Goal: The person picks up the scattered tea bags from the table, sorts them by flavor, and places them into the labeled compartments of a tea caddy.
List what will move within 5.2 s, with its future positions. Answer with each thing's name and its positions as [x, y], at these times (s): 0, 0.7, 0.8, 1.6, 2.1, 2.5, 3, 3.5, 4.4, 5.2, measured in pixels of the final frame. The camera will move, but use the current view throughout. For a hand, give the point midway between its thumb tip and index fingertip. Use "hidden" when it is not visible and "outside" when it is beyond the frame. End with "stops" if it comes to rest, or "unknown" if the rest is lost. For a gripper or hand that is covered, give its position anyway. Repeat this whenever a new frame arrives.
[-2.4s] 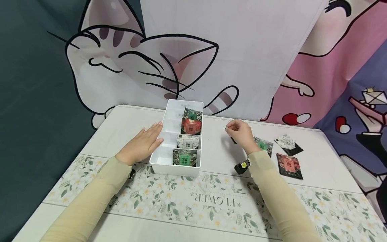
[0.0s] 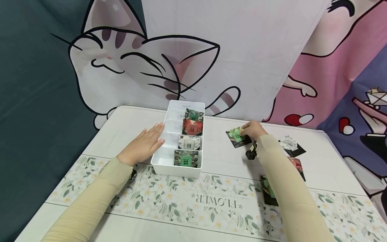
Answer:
light green tea bag: [238, 137] [236, 132] [235, 132] [226, 120] [221, 111] [218, 106] [212, 99] [206, 95] [194, 99] [193, 109]
right hand: [242, 132] [238, 125] [238, 124] [236, 117] [231, 110] [228, 105] [223, 99] [216, 95] [203, 98] [207, 104]

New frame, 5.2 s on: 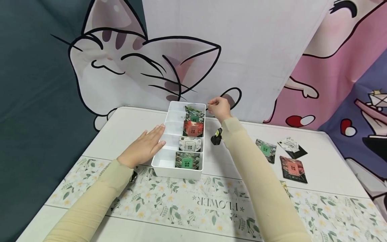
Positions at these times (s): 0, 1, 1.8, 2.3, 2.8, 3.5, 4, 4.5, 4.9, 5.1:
green and gray tea bag: [265, 151] [265, 151] [265, 151] [264, 151] [264, 150] [262, 150] [256, 144] [250, 140] [243, 139] [239, 138]
right hand: [208, 105] [233, 113] [263, 132] [274, 142] [276, 147] [273, 144] [268, 136] [263, 133] [257, 133] [254, 133]

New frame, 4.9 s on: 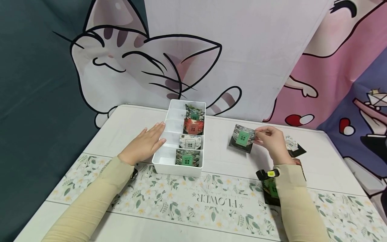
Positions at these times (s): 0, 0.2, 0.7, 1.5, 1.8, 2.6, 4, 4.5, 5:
green and gray tea bag: [242, 138] [239, 136] [231, 132] [218, 129] [210, 131] [194, 140] [189, 159] stops
right hand: [256, 132] [254, 131] [246, 128] [234, 124] [225, 126] [209, 134] [201, 147] [210, 150] [229, 157]

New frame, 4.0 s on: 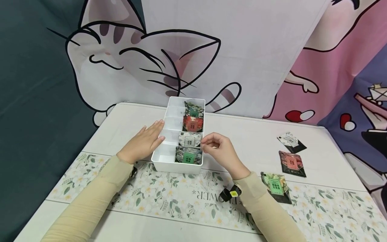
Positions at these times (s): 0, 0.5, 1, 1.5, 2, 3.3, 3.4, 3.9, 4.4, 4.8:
light green tea bag: [276, 187] [276, 187] [276, 187] [276, 187] [276, 187] [267, 179] [264, 176] [254, 164] [252, 168] [253, 169]
right hand: [201, 145] [209, 147] [229, 154] [253, 162] [262, 174] [261, 168] [259, 165] [253, 152] [251, 159] [258, 164]

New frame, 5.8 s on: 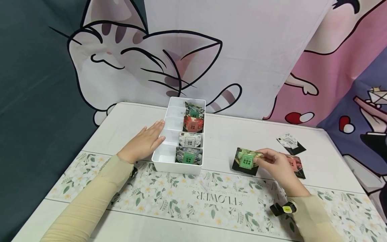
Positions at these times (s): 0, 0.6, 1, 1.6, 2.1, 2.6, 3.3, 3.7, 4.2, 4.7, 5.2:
light green tea bag: [246, 161] [241, 148] [235, 136] [226, 118] [217, 106] [208, 95] [199, 97] [196, 103] stops
right hand: [254, 157] [250, 146] [246, 134] [237, 116] [227, 105] [218, 95] [209, 97] [206, 99] [210, 103] [227, 106] [247, 119]

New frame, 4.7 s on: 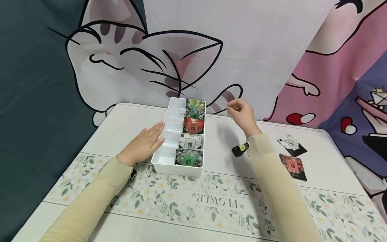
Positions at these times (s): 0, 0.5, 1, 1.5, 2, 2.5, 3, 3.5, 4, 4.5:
red tea bag: [293, 167] [293, 167] [293, 167] [293, 167] [294, 168] [294, 168] [293, 168] [290, 167] [287, 163] [275, 156]
right hand: [228, 106] [248, 120] [271, 135] [292, 152] [300, 164] [297, 168] [296, 167] [298, 162] [294, 155] [283, 151]

